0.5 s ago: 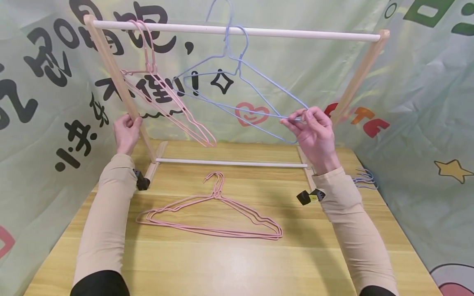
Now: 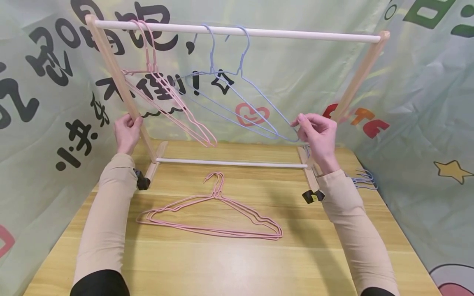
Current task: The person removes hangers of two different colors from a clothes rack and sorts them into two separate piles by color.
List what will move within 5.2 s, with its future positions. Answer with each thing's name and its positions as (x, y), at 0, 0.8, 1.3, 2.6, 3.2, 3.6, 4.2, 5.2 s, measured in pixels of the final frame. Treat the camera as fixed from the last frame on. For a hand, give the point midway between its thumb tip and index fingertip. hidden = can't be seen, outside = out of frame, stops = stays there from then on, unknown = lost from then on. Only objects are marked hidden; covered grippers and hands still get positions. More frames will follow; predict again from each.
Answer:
blue wire hanger: (241, 102) (242, 103) (263, 102) (335, 121) (384, 127) (397, 135) (355, 162) (343, 189)
right hand: (299, 120) (295, 132) (318, 133) (366, 185) (381, 200) (389, 205) (376, 210) (361, 205)

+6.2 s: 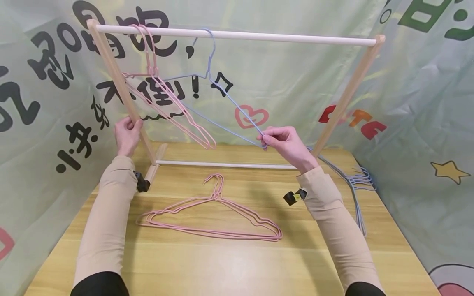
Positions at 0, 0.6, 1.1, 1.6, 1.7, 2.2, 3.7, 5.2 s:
blue wire hanger: (211, 103) (228, 92) (241, 111) (311, 124) (331, 130) (376, 134) (343, 190) hidden
right hand: (264, 138) (273, 145) (284, 164) (332, 195) (343, 200) (363, 204) (364, 208) (207, 131)

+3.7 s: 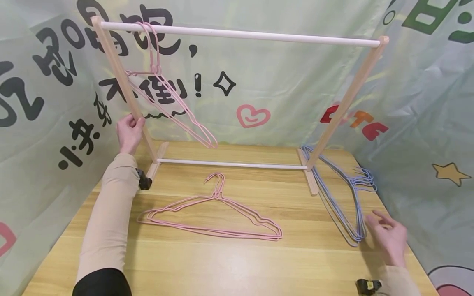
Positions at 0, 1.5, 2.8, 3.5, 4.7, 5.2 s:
pink wire hanger: (170, 102) (171, 101) (202, 126) (214, 195) (211, 209) (211, 209)
right hand: (365, 209) (210, 130) (244, 156) (264, 203) (245, 182) (200, 128)

